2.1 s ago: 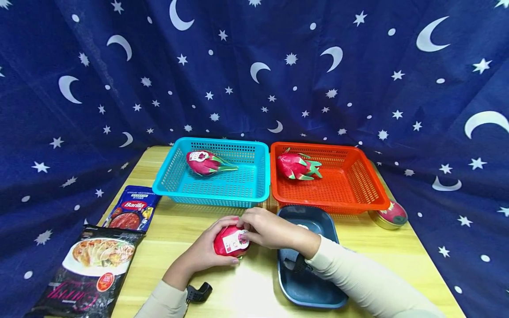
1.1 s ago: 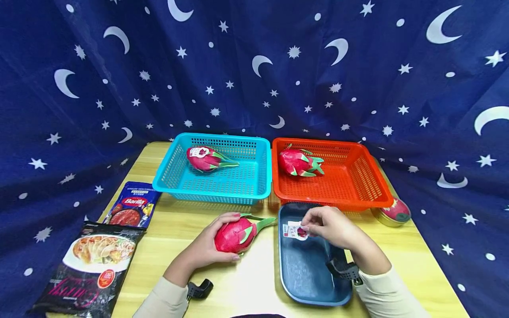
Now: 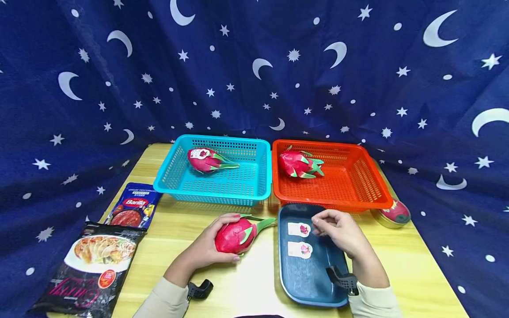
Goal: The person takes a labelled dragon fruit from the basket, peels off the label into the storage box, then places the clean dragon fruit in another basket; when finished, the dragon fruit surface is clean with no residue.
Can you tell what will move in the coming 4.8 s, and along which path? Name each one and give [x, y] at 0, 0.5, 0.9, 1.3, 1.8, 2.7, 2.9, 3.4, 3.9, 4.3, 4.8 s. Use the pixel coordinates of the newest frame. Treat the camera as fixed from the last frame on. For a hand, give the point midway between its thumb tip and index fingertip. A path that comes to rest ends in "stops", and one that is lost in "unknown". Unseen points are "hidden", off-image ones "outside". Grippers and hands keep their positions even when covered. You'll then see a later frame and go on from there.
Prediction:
pink dragon fruit: [235, 237] [235, 237] [235, 237] [235, 237] [235, 236] [236, 213] [271, 186] [314, 179] [311, 186] [306, 187] [301, 187]
left hand: [243, 241] [243, 242] [243, 242] [243, 242] [243, 242] [239, 213] [280, 185] [327, 179] [314, 186] [309, 185] [289, 171]
right hand: [320, 224] [359, 209] [375, 207] [376, 206] stops

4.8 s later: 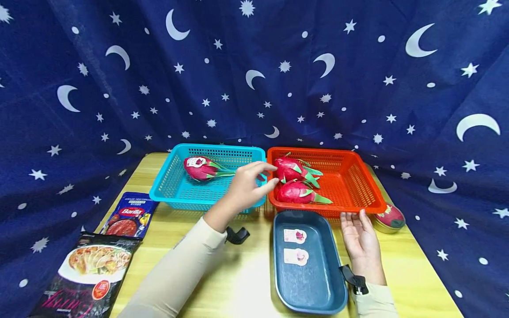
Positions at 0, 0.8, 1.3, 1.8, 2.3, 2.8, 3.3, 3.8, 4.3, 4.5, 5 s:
left hand: [282, 177] [211, 209] [197, 209] [196, 206] [196, 202] stops
right hand: [372, 214] [371, 213] [372, 213] [372, 213] [372, 213] [371, 213] [361, 219] [297, 204] [225, 172] [214, 165] [212, 170]

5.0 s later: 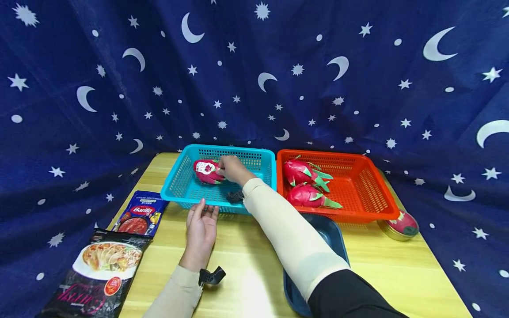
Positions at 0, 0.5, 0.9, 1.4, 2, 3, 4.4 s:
pink dragon fruit: [210, 171] [211, 172] [222, 181] [220, 187] [235, 247] [239, 247] [242, 243]
white and pink fruit label: [205, 167] [206, 167] [214, 173] [213, 179] [227, 240] [236, 243] [308, 288]
left hand: [204, 202] [204, 203] [204, 203] [205, 203] [204, 203] [250, 247] [248, 243]
right hand: [222, 171] [222, 171] [226, 170] [232, 177] [246, 234] [247, 240] [325, 271]

